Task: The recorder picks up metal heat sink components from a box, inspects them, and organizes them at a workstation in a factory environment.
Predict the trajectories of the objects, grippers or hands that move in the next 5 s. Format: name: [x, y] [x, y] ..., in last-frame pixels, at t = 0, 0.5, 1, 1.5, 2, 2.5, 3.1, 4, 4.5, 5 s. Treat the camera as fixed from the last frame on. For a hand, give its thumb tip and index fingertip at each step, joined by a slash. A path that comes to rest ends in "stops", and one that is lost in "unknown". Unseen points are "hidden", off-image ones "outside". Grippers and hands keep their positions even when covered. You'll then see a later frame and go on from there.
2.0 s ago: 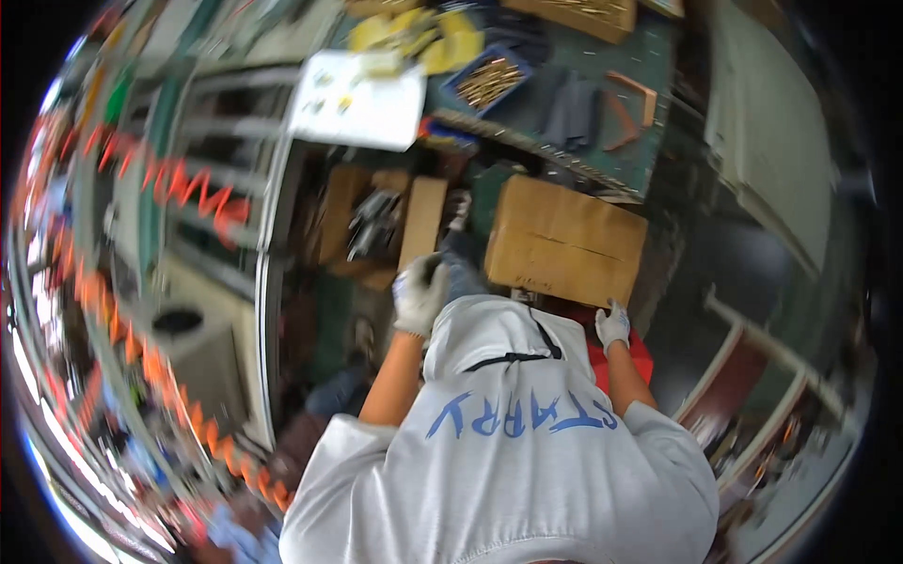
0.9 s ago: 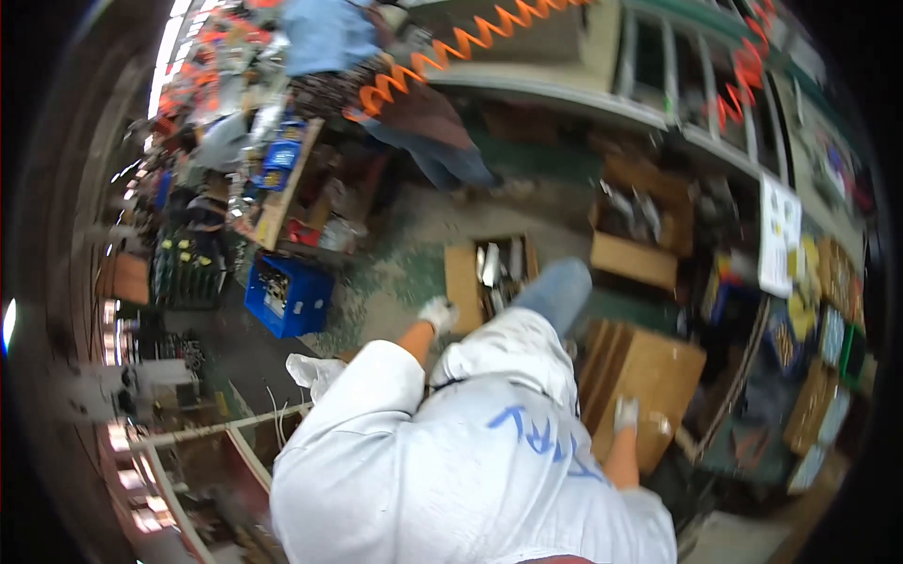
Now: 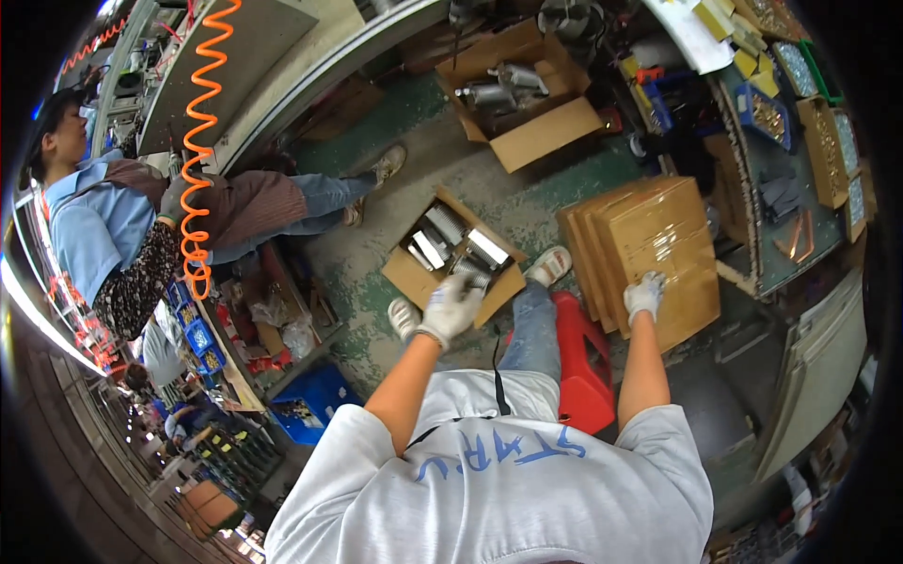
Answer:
open cardboard box with four heat sinks: [454, 254] [454, 254] [454, 254] [455, 258] [457, 249] [470, 255] [458, 249] [498, 188] [511, 188] [512, 197]
open cardboard box with two heat sinks: [515, 93] [515, 93] [515, 93] [515, 93] [515, 93] [515, 93] [515, 93] [515, 93] [523, 82] [502, 79]
left hand: [476, 293]/[470, 279] [399, 300]/[396, 304] [397, 249]/[383, 240] [429, 258]/[419, 241] [405, 260]/[382, 248] [417, 233]/[406, 233] [403, 238]/[393, 238] [446, 192]/[430, 187] [497, 105]/[500, 111] [428, 80]/[427, 80]
right hand: [634, 285]/[656, 270] [533, 264]/[542, 248] [537, 291]/[532, 292] [483, 277]/[486, 279] [493, 291]/[510, 289] [496, 295]/[512, 294] [515, 267]/[525, 269] [563, 183]/[570, 178] [523, 276]/[541, 277] [543, 270]/[554, 275]

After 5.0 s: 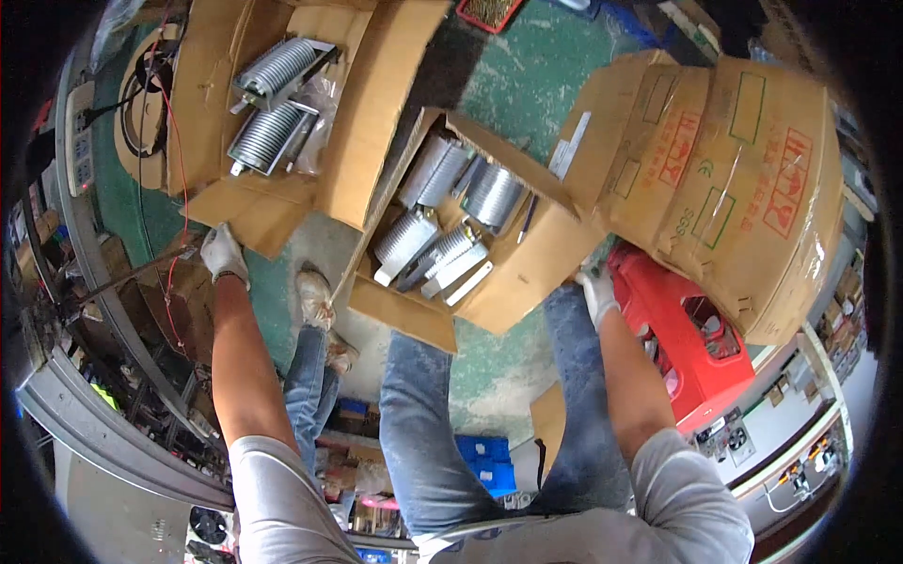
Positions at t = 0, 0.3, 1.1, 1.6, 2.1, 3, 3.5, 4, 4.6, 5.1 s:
open cardboard box with four heat sinks: [466, 226] [455, 230] [431, 219] [442, 144] [451, 103] stops
open cardboard box with two heat sinks: [282, 110] [244, 117] stops
left hand: [221, 219]/[224, 215] [317, 290]/[269, 289] [368, 322]/[369, 319] [370, 241]/[380, 252] [453, 349]/[437, 325] [440, 398]/[433, 378] [611, 409]/[601, 388] unknown
right hand: [578, 270]/[591, 257] [552, 260]/[560, 250] [501, 231]/[515, 242] [550, 108]/[562, 114] [560, 294]/[580, 254] [700, 403]/[698, 392] [733, 380]/[728, 373] [684, 409]/[679, 402] [675, 446]/[675, 434] [714, 442]/[711, 429]

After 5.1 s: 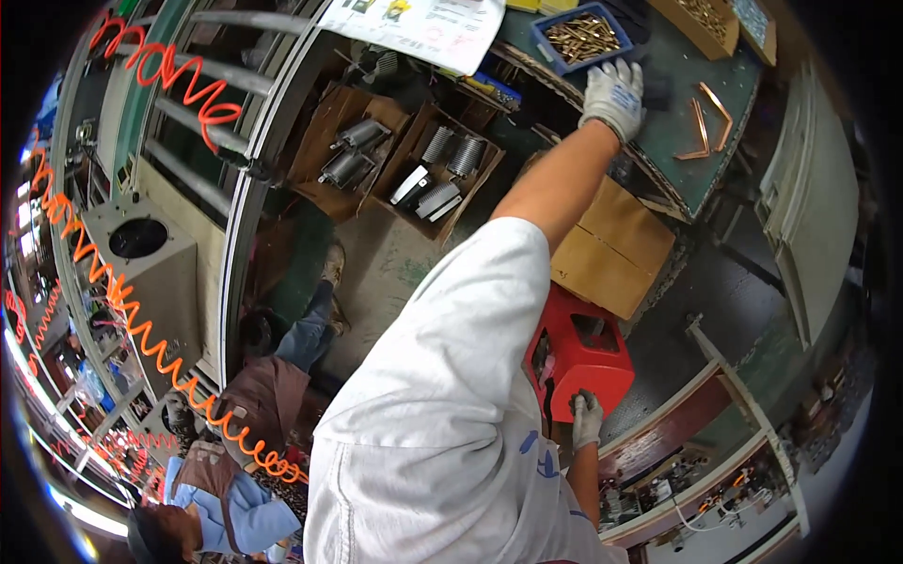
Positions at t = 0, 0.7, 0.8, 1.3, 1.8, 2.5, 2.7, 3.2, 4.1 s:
black heat-shrink sleeve: hidden hidden hidden hidden hidden [508, 312] [496, 340] [483, 346] [441, 268]
left hand: [638, 103]/[634, 63] [447, 310]/[443, 305] [422, 318]/[416, 315] [519, 254]/[502, 234] [438, 296]/[431, 289] [493, 311]/[501, 298] [478, 347]/[489, 332] [476, 353]/[477, 343] [438, 277]/[432, 258]
right hand: [579, 397]/[580, 391] [583, 379]/[586, 371] [585, 382]/[588, 374] [580, 363]/[583, 354] [632, 135]/[661, 128] [522, 320]/[514, 304] [505, 352]/[493, 321] [481, 356]/[481, 323] [433, 280]/[435, 260]

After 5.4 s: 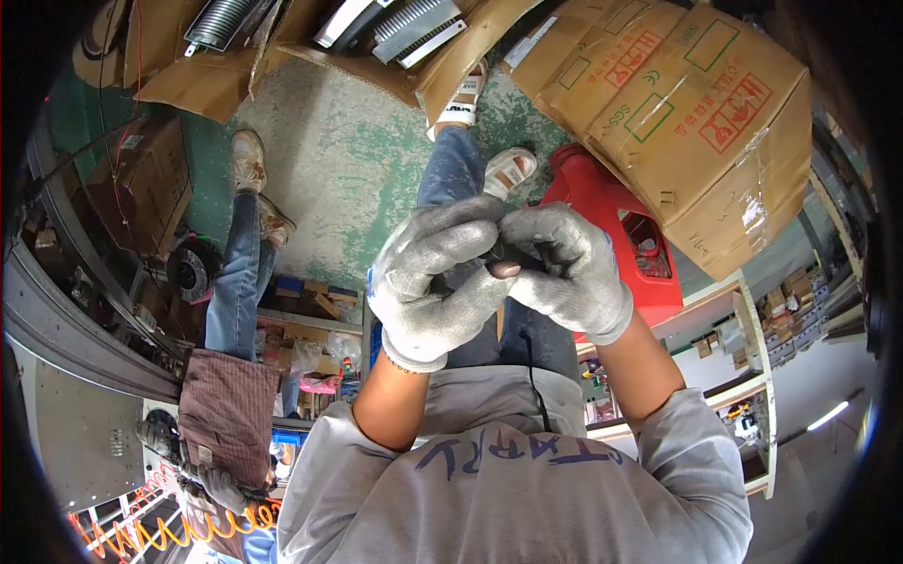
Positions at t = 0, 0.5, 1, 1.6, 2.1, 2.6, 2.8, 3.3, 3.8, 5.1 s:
finned metal heat sink with bracket: [419, 31] [419, 31] [419, 31] [419, 31] [419, 31] [405, 26] [408, 46] [801, 317] [784, 239] [799, 267]
black heat-shrink sleeve: [516, 254] [521, 247] [528, 256] [514, 251] [520, 233] [536, 310] [546, 339] [662, 369] [728, 387] [774, 322]
left hand: [509, 270]/[482, 234] [509, 257]/[485, 227] [502, 257]/[473, 231] [483, 254]/[462, 233] [440, 105]/[425, 76] [436, 42]/[417, 37] [439, 66]/[406, 52] [751, 413]/[760, 419] [778, 285]/[791, 274] [782, 332]/[786, 303]
right hand: [503, 287]/[502, 234] [505, 277]/[505, 226] [503, 280]/[500, 233] [491, 272]/[486, 234] [496, 258]/[495, 219] [519, 327]/[519, 292] [535, 361]/[528, 318] [651, 387]/[659, 344] [734, 389]/[741, 366] [756, 331]/[793, 311]

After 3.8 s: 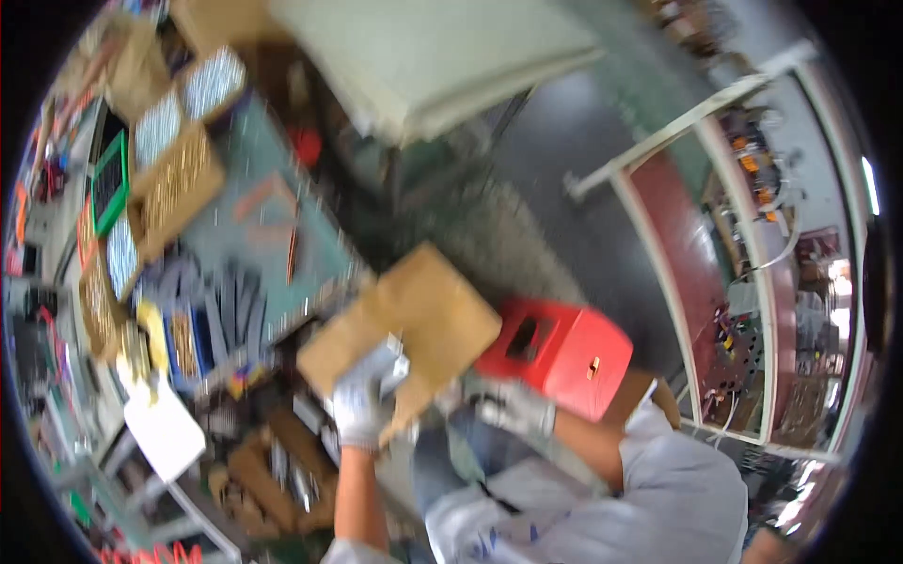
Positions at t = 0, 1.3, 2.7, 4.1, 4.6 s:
black heat-shrink sleeve: [490, 402] [423, 370] [420, 375] [429, 358] [425, 361]
left hand: [387, 386]/[379, 375] [410, 380]/[398, 375] [405, 380]/[395, 375] [407, 386]/[393, 373] [406, 389]/[392, 372]
right hand: [476, 407]/[466, 393] [432, 386]/[406, 360] [430, 389]/[407, 362] [433, 371]/[417, 348] [428, 374]/[412, 350]

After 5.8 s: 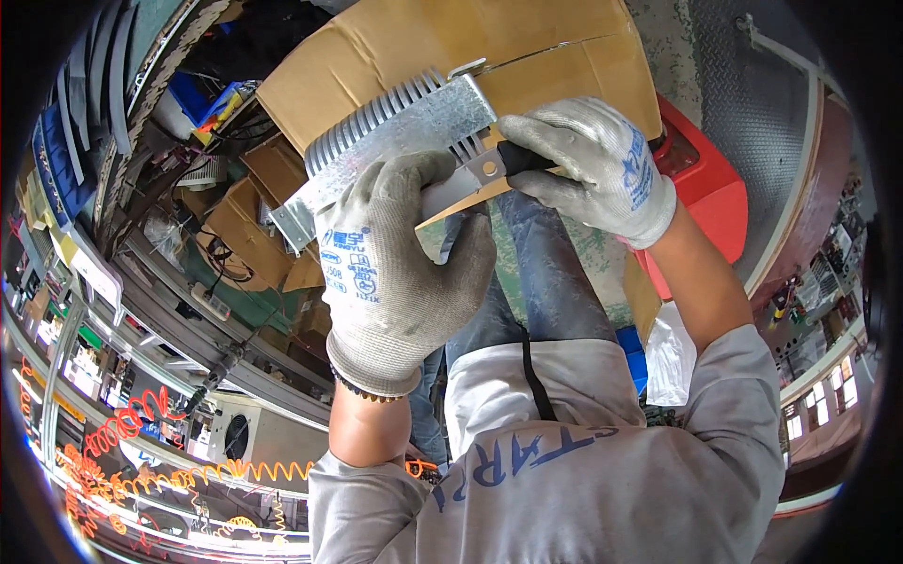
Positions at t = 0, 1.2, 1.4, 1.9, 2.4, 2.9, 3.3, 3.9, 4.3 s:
finned metal heat sink with bracket: [392, 148] [396, 150] [389, 150] [391, 149] [389, 154] [381, 158] [380, 161] [375, 156] [392, 144]
black heat-shrink sleeve: [523, 158] [515, 166] [513, 165] [543, 140] [512, 163] [496, 163] [506, 156] [513, 151] [542, 128]
left hand: [461, 221]/[438, 167] [487, 199]/[451, 171] [501, 185]/[465, 162] [428, 221]/[400, 172] [422, 229]/[390, 194] [416, 222]/[364, 166] [417, 217]/[364, 154] [414, 207]/[376, 154] [417, 213]/[401, 176]
right hand: [524, 185]/[504, 126] [537, 174]/[499, 135] [534, 172]/[493, 136] [517, 174]/[467, 144] [512, 143]/[510, 128] [476, 145]/[486, 132] [511, 124]/[511, 113] [444, 177]/[447, 149] [636, 124]/[568, 94]

